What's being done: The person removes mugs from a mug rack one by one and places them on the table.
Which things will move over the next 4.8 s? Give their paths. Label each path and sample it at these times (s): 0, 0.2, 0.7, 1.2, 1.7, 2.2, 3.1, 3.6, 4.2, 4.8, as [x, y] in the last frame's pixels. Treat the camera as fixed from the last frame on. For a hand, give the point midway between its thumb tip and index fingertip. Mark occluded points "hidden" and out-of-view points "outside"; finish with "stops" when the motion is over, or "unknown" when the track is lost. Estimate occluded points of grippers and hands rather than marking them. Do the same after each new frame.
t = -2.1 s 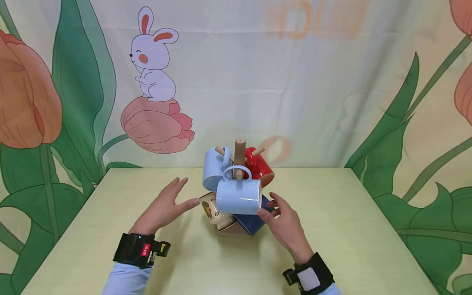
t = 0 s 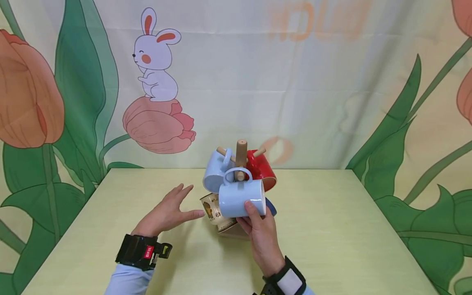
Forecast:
light blue mug: [242, 198] [244, 199] [251, 199] [256, 203] [253, 211] [247, 218] [239, 223] [232, 220] [188, 201] [156, 183]
left hand: [197, 193] [197, 192] [198, 188] [197, 186] [199, 185] [213, 201] [218, 218] [210, 212] [172, 198] [150, 185]
right hand: [243, 191] [244, 192] [252, 191] [256, 193] [251, 199] [240, 207] [233, 209] [239, 205] [286, 186] [288, 198]

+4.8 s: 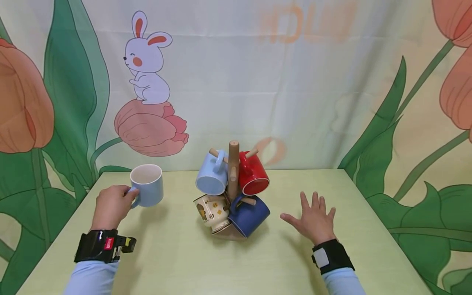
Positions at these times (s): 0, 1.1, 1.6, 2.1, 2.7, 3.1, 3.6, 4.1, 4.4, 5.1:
light blue mug: [147, 185] [134, 187] [133, 189] stops
left hand: [142, 188] [131, 190] [130, 192] [130, 193] [123, 173] [155, 149] [201, 148] [213, 151] stops

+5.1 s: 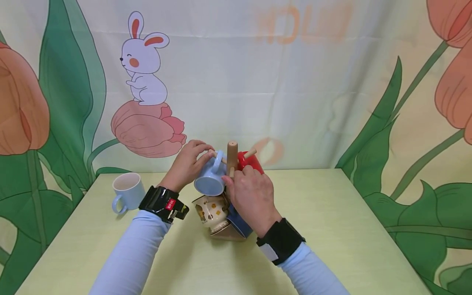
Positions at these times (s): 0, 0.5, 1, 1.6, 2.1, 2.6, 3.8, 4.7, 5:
light blue mug: [211, 176] [213, 177] [216, 178] [220, 179] [224, 181] [228, 183] [233, 184] [228, 183] [225, 183]
wooden mug rack: [232, 175] [234, 179] [235, 179] [238, 175] [241, 172] [242, 169] [242, 164] [242, 152] [242, 151]
left hand: [212, 153] [212, 154] [212, 155] [214, 158] [218, 161] [221, 163] [226, 166] [218, 140] [224, 138]
right hand: [227, 178] [235, 172] [238, 169] [244, 164] [251, 160] [253, 156] [254, 148] [233, 165] [225, 164]

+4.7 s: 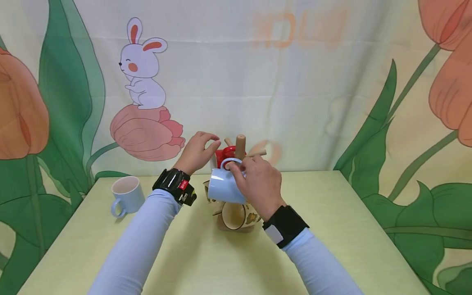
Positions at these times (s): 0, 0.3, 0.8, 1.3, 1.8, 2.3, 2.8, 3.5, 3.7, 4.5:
light blue mug: [226, 185] [223, 185] [223, 185] [224, 185] [224, 185] [234, 184] [236, 184] [241, 182] [243, 183] [250, 180]
wooden mug rack: [240, 154] [241, 153] [240, 153] [240, 153] [240, 153] [242, 153] [241, 154] [240, 159] [241, 160] [242, 164]
left hand: [216, 142] [222, 140] [226, 141] [226, 142] [226, 142] [222, 142] [219, 143] [218, 145] stops
right hand: [231, 167] [223, 166] [223, 165] [225, 166] [225, 167] [235, 165] [237, 166] [242, 161] [243, 162] [248, 158]

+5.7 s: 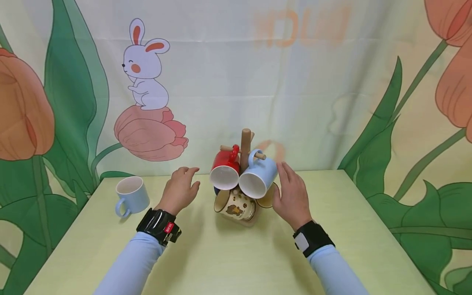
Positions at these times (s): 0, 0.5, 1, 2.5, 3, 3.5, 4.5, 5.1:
light blue mug: [258, 178] [256, 177] [255, 178] [271, 183] [270, 197] [252, 224] [240, 248] [238, 252]
left hand: [198, 172] [197, 191] [197, 192] [197, 191] [201, 198] [211, 205] [224, 232] [220, 235]
right hand: [267, 172] [253, 180] [251, 179] [262, 180] [259, 194] [244, 214] [234, 234] [233, 235]

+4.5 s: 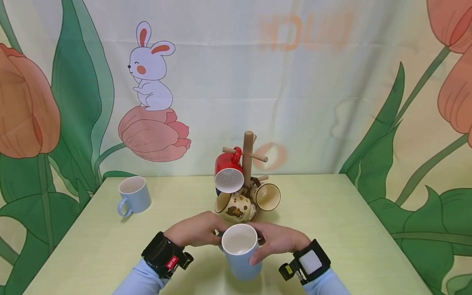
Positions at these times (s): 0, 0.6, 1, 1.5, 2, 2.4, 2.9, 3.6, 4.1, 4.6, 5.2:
light blue mug: [241, 250] [239, 252] [224, 243] [193, 221] [180, 197] [172, 189] [162, 191] [159, 193] [164, 193] stops
left hand: [225, 233] [221, 236] [205, 230] [181, 214] [173, 198] [165, 190] [159, 193] [156, 193] [160, 179] [178, 165] [204, 153]
right hand: [235, 235] [235, 236] [246, 217] [277, 206] [281, 205] [282, 207] [280, 208] [279, 209] [279, 207] [277, 195] [264, 170]

